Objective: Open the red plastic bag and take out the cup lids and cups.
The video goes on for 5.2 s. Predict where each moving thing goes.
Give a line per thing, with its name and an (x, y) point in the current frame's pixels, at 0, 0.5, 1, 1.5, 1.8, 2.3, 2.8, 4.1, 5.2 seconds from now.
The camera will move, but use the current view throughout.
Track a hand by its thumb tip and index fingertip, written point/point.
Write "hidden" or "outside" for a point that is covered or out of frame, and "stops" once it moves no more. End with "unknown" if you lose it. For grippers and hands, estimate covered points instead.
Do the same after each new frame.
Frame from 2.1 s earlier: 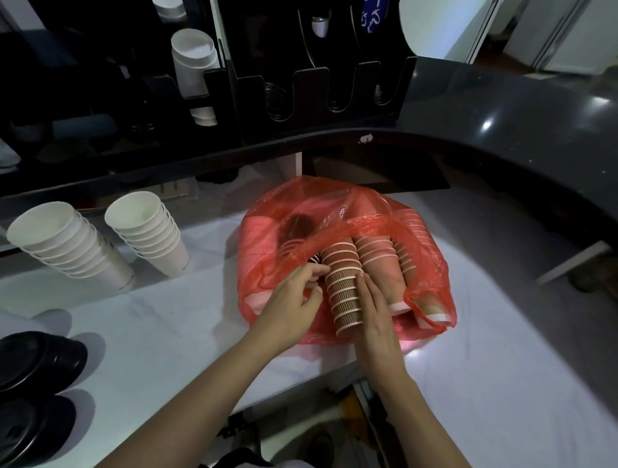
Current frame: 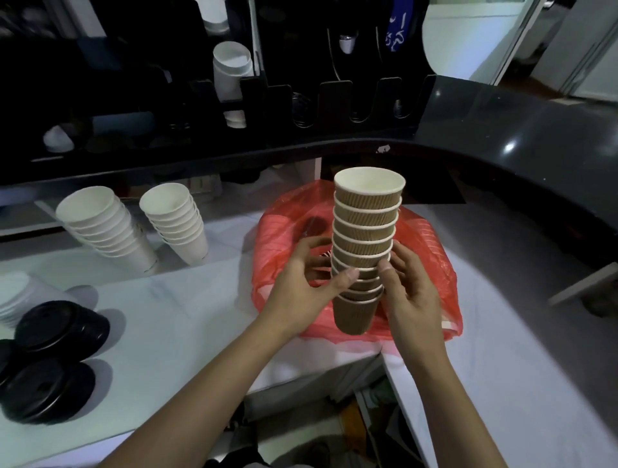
stack of ribbed brown cups: (362, 251) (278, 241) (201, 232) (201, 221) (216, 211) (219, 205) stops
tall stack of tan paper cups: (386, 268) (386, 268) (386, 268) (386, 268) (386, 268) (386, 268) (386, 268) (381, 253) (379, 255)
left hand: (356, 273)/(333, 239) (271, 261)/(251, 230) (197, 257)/(180, 237) (193, 260)/(183, 233) (203, 256)/(200, 226) (209, 258)/(208, 218) (208, 257)/(214, 231) (347, 283)/(364, 269) (349, 289)/(364, 276)
right hand: (380, 260)/(381, 238) (299, 243)/(299, 221) (223, 239)/(220, 219) (220, 233)/(220, 217) (234, 231)/(235, 216) (235, 229)/(235, 202) (242, 233)/(248, 212) (384, 285)/(384, 265) (369, 287)/(409, 257)

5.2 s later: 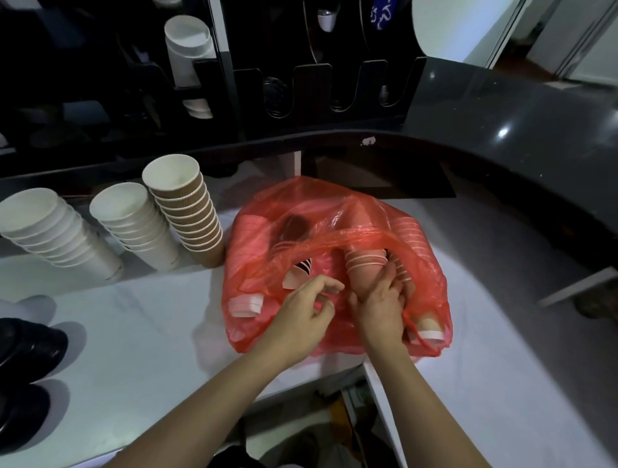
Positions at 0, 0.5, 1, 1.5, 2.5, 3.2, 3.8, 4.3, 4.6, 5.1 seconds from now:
tall stack of tan paper cups: (365, 256) (359, 261) (356, 261) (355, 283) (350, 330) (316, 334) (178, 308) (94, 269) (67, 265) (46, 257)
left hand: (327, 302)/(344, 288) (326, 302)/(344, 291) (321, 297)/(338, 287) (327, 300)/(331, 276) (339, 353)/(336, 308) (278, 375)/(281, 318) (120, 362)/(106, 314) (46, 343)/(12, 301) (28, 340)/outside (5, 335)/outside
right hand: (352, 294)/(395, 261) (353, 290)/(381, 250) (341, 284)/(377, 250) (336, 306)/(379, 259) (322, 388)/(376, 331) (275, 392)/(347, 348) (137, 378)/(197, 312) (67, 337)/(93, 281) (44, 325)/(83, 269) (32, 312)/(59, 273)

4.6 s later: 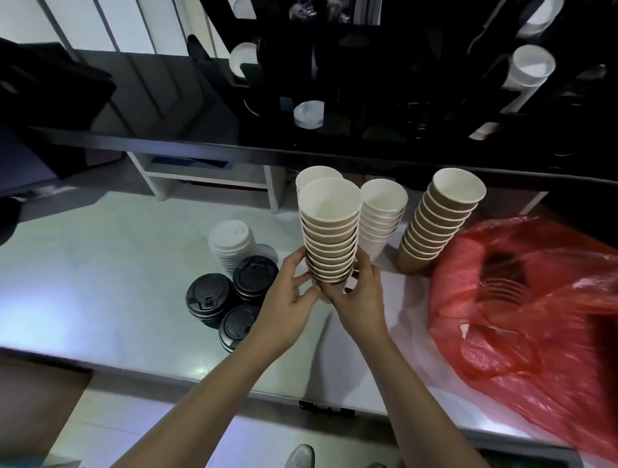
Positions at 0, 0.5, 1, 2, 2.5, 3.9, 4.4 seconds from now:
tall stack of tan paper cups: (330, 234) (311, 222) (307, 231) stops
stack of tan paper cups: (608, 352) (608, 352) (608, 352) (608, 352) (608, 352) outside (590, 365)
left hand: (315, 288)/(311, 246) (297, 277)/(294, 236) (300, 290)/(305, 259) (475, 369)/(510, 355) (566, 405)/(614, 394) outside outside
right hand: (317, 278)/(349, 243) (303, 263)/(324, 239) (319, 274)/(339, 247) (535, 387)/(536, 366) outside outside outside

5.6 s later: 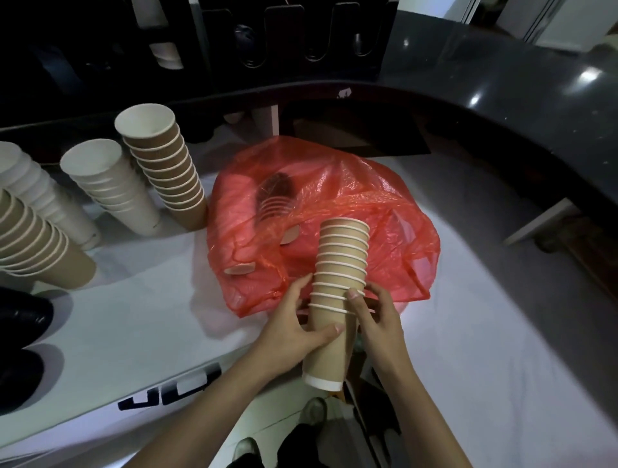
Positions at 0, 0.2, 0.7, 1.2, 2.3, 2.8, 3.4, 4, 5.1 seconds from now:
stack of tan paper cups: (337, 301) (333, 313) (271, 343) (129, 338) (84, 217) (82, 214) (75, 218) stops
left hand: (339, 328)/(316, 273) (333, 342)/(313, 280) (274, 378)/(255, 297) (145, 380)/(110, 302) (103, 267)/(61, 230) (93, 263)/(61, 228) (94, 303)/(87, 271) (144, 341)/(163, 319) (247, 253)/(245, 227)
right hand: (353, 290)/(358, 278) (349, 306)/(355, 289) (289, 335)/(314, 307) (150, 337)/(180, 292) (112, 251)/(120, 209) (116, 244)/(120, 206) (135, 270)/(136, 237) (205, 297)/(193, 278) (326, 204)/(322, 186)

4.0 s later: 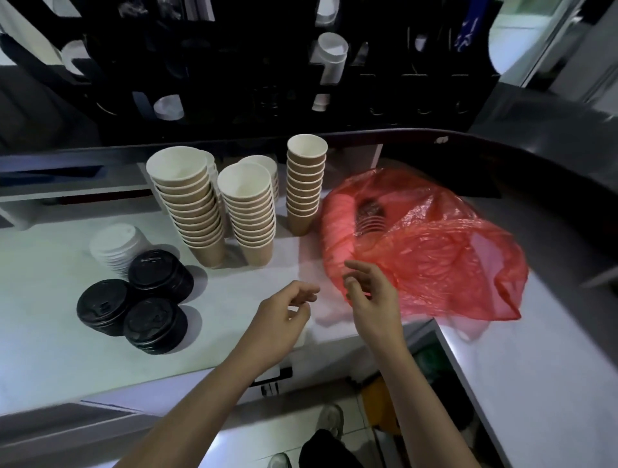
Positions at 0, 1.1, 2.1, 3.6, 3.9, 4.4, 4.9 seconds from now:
red plastic bag: (425, 246) (409, 244) (398, 254) (417, 241) (425, 262) stops
stack of black paper cups: (371, 222) (371, 222) (371, 222) (406, 232) (418, 221) (394, 193) (342, 184)
left hand: (303, 305)/(321, 290) (362, 255)/(360, 235) (358, 230)/(357, 203) (390, 256)/(380, 221) (404, 245)/(388, 210) (394, 223)/(361, 190) (341, 216)/(310, 193)
right hand: (351, 279)/(345, 263) (438, 224)/(435, 210) (418, 210)/(417, 195) (423, 221)/(414, 217) (436, 204)/(428, 206) (432, 172)/(411, 185) (373, 167)/(364, 167)

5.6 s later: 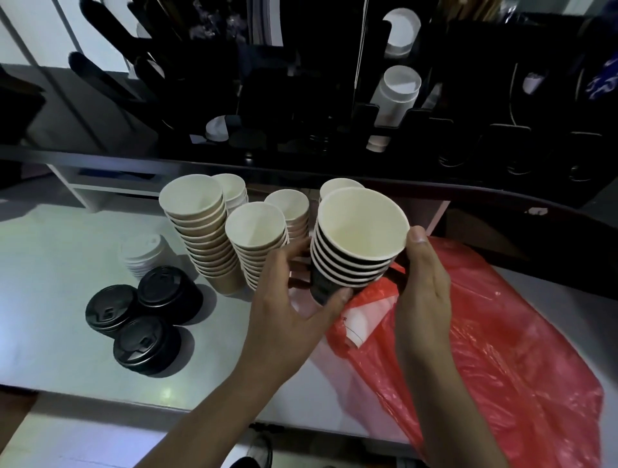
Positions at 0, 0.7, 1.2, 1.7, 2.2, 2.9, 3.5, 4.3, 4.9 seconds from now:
red plastic bag: (488, 357) (488, 357) (488, 357) (488, 357) (488, 357) (488, 357) (488, 357) (459, 371) (460, 374)
stack of black paper cups: (353, 243) (295, 285) (233, 305) (215, 299) (215, 295) stops
stack of white paper cups: (369, 317) (369, 317) (369, 317) (369, 317) (369, 317) (369, 317) (369, 317) (373, 306) (388, 322)
left hand: (346, 291)/(311, 240) (286, 329)/(262, 282) (228, 342)/(207, 303) (207, 327)/(196, 296) (207, 331)/(191, 293) (245, 353)/(252, 342) (304, 344)/(316, 320) (321, 336)/(335, 313) (343, 342)/(354, 322)
right hand: (417, 233)/(379, 223) (335, 281)/(313, 270) (251, 303)/(248, 286) (236, 302)/(228, 290) (239, 304)/(229, 288) (269, 315)/(261, 300) (362, 340)/(355, 333) (346, 310)/(372, 323) (378, 335)/(387, 339)

